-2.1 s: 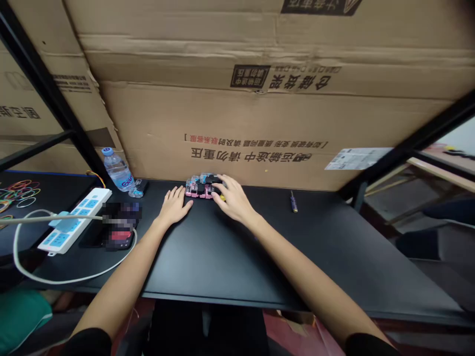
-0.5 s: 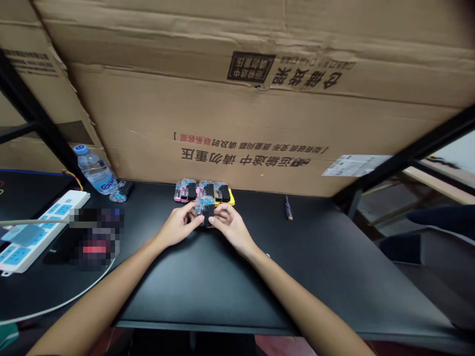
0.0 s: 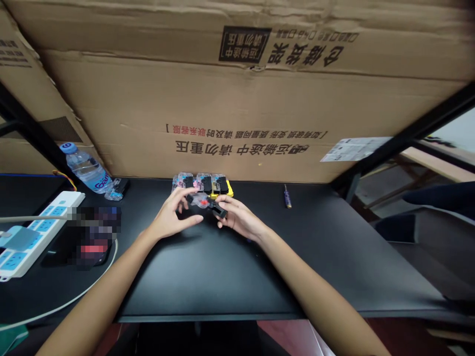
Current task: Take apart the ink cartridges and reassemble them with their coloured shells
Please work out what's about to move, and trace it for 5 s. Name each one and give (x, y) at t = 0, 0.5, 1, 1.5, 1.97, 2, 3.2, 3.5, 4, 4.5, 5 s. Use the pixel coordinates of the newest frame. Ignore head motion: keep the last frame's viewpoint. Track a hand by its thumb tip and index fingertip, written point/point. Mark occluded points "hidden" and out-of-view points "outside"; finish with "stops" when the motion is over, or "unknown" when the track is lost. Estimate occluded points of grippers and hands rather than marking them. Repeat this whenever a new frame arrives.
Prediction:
purple-handled screwdriver: (286, 197) (286, 197) (287, 197) (288, 197) (246, 187) (242, 187) (231, 207) (233, 211) (229, 213) (233, 209) (228, 212)
clear ink cartridge: (200, 201) (195, 222) (191, 215) (191, 213) (196, 216) (196, 216) (201, 228) (196, 219) stops
black cartridge shell: (217, 209) (213, 221) (207, 215) (207, 218) (212, 221) (212, 221) (217, 230) (211, 220) (211, 221) (208, 214) (204, 211)
left hand: (200, 213)/(198, 190) (210, 231)/(206, 223) (205, 224)/(204, 214) (202, 224)/(199, 211) (206, 227)/(203, 216) (207, 228)/(204, 216) (214, 237)/(215, 223) (208, 228)/(207, 216) (208, 229)/(207, 215) (204, 223)/(203, 209) (199, 218)/(205, 205)
right hand: (218, 204)/(217, 203) (222, 201)/(222, 207) (274, 197)/(283, 186) (280, 199)/(285, 193) (239, 194)/(237, 176) (232, 196)/(232, 179) (225, 194)/(228, 211) (227, 201)/(227, 215) (219, 206)/(223, 223) (223, 198)/(222, 213) (219, 202)/(222, 220)

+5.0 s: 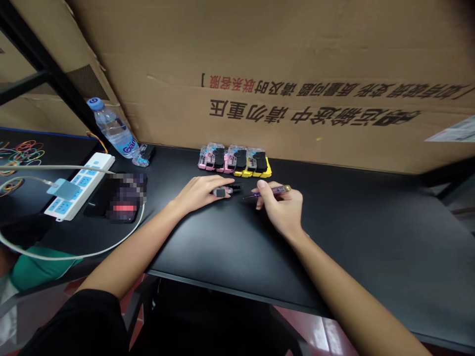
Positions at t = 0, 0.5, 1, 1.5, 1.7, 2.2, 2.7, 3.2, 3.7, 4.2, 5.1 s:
purple-handled screwdriver: (269, 193) (266, 193) (266, 193) (277, 185) (265, 185) (274, 184) (256, 196) (283, 185) (293, 181) (244, 201) (251, 209)
clear ink cartridge: (222, 192) (223, 196) (217, 182) (215, 178) (210, 176) (211, 177) (211, 178) (213, 179) (217, 183) (226, 190) (224, 198)
black cartridge shell: (235, 188) (237, 190) (235, 186) (234, 183) (228, 176) (226, 178) (226, 178) (230, 181) (235, 190) (235, 198) (242, 204)
small black rubber ring: hidden hidden (225, 202) (225, 202) (225, 202) (225, 202) (228, 201) (254, 190) hidden hidden hidden
left hand: (227, 194)/(236, 181) (224, 195)/(238, 185) (231, 190)/(227, 182) (228, 185)/(224, 179) (221, 180)/(217, 174) (219, 182)/(217, 175) (220, 182)/(218, 175) (223, 189)/(220, 178) (223, 193)/(221, 173) (228, 203)/(227, 190) (223, 202)/(228, 200)
right hand: (258, 180)/(257, 201) (255, 181)/(254, 200) (254, 181)/(251, 197) (268, 175)/(260, 181) (255, 179)/(251, 179) (265, 176)/(260, 186) (246, 189)/(242, 200) (275, 176)/(270, 190) (287, 171)/(277, 182) (237, 202)/(233, 199) (241, 200)/(240, 205)

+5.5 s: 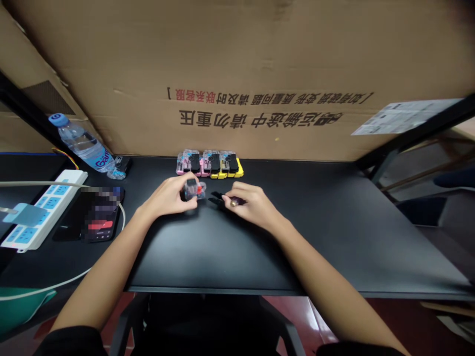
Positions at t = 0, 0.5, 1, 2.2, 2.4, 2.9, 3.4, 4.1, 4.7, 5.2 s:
purple-handled screwdriver: (235, 203) (273, 175) (275, 172) (241, 182) (248, 194) (245, 202) (229, 209) (243, 194) (244, 197) (244, 198)
clear ink cartridge: (194, 190) (160, 169) (163, 165) (153, 162) stops
black cartridge shell: (217, 201) (260, 176) (261, 175) hidden hidden (262, 176) stops
clear ink cartridge: (225, 161) (225, 161) (225, 161) (229, 160) (228, 164) (202, 182) (199, 194) (200, 201) stops
black cartridge shell: (232, 163) (232, 163) (232, 163) (238, 164) (241, 168) (219, 183) (218, 202) (216, 206) stops
left hand: (194, 199)/(198, 187) (162, 168)/(152, 157) (163, 175)/(165, 172) (164, 175)/(161, 164) (178, 170)/(180, 160) (203, 186)/(201, 179) (210, 209)/(208, 195) (216, 217)/(218, 204) stops
right hand: (225, 196)/(225, 203) (267, 173)/(267, 178) (270, 167)/(266, 170) (242, 177)/(236, 171) (240, 179)/(235, 178) (228, 195)/(224, 198) (215, 207)/(213, 203) (228, 184)/(228, 197) (228, 183)/(226, 200) (225, 183)/(222, 202)

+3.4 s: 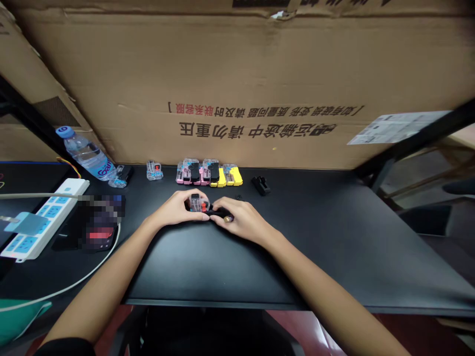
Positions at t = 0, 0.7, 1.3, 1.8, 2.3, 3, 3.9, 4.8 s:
purple-handled screwdriver: (228, 219) (241, 204) (242, 207) (242, 208) (245, 203) (243, 205) (248, 205) (242, 204)
clear ink cartridge: (198, 204) (199, 210) (198, 212) (199, 212) (205, 215) (203, 217) (203, 212) (206, 211)
left hand: (209, 218)/(207, 204) (215, 226)/(216, 213) (213, 228)/(217, 214) (213, 228)/(217, 215) (216, 222)/(216, 211) (215, 225)/(217, 213) (215, 222)/(216, 210) (216, 216)/(215, 212)
right hand: (214, 216)/(212, 212) (227, 193)/(227, 206) (226, 192)/(225, 209) (223, 192)/(221, 211) (221, 189)/(219, 206) (219, 197)/(220, 212) (225, 194)/(223, 215) (220, 192)/(220, 213)

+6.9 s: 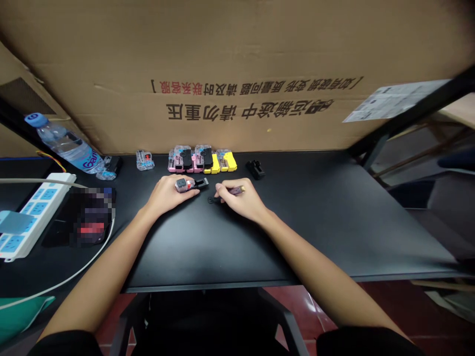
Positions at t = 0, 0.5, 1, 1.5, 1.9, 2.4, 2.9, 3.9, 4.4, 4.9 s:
purple-handled screwdriver: (232, 192) (251, 183) (218, 199) (219, 198) (219, 199) (221, 200) (222, 201) (285, 160) (274, 161) (215, 188)
clear ink cartridge: (184, 184) (182, 176) (191, 180) (192, 180) (192, 179) (195, 184) (193, 183) (151, 164) (157, 169) (154, 162)
black cartridge shell: (201, 183) (198, 186) (199, 196) (199, 196) (199, 197) (201, 203) (207, 203) (268, 168) stops
small black rubber ring: (211, 200) hidden hidden hidden hidden (223, 190) (223, 190) (223, 190) (223, 190) hidden
left hand: (199, 190)/(194, 185) (194, 180)/(189, 175) (202, 181)/(193, 184) (203, 181)/(197, 184) (202, 181)/(197, 184) (205, 187)/(201, 189) (204, 186)/(194, 186) (154, 162)/(146, 153) (163, 170)/(160, 169) (166, 176)/(165, 164)
right hand: (215, 186)/(217, 200) (236, 170)/(225, 176) (204, 200)/(201, 197) (205, 197)/(203, 196) (205, 198)/(203, 197) (204, 197)/(211, 207) (208, 196)/(222, 210) (274, 160)/(274, 161) (264, 158)/(260, 157) (215, 185)/(207, 173)

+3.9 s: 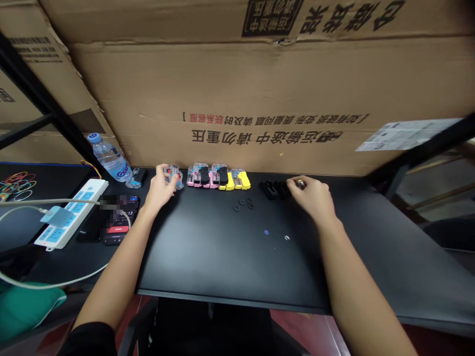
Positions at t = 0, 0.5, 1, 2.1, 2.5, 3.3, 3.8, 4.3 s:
purple-handled screwdriver: (300, 183) (288, 183) (230, 203) (252, 211) (237, 216) (253, 205) (254, 207) (257, 213)
clear ink cartridge with black shell: (220, 175) (220, 175) (220, 176) (219, 198) (216, 208) stops
left hand: (177, 176)/(170, 168) (184, 183)/(181, 182) (185, 188)/(185, 178) (211, 195)/(211, 188) (219, 213)/(213, 204) (223, 224)/(221, 208) stops
right hand: (289, 183)/(289, 183) (278, 179)/(274, 178) (229, 201)/(222, 189) (232, 206)/(233, 212) (224, 217)/(220, 210) (229, 197)/(228, 207) (228, 199)/(226, 211) (230, 212)/(229, 213)

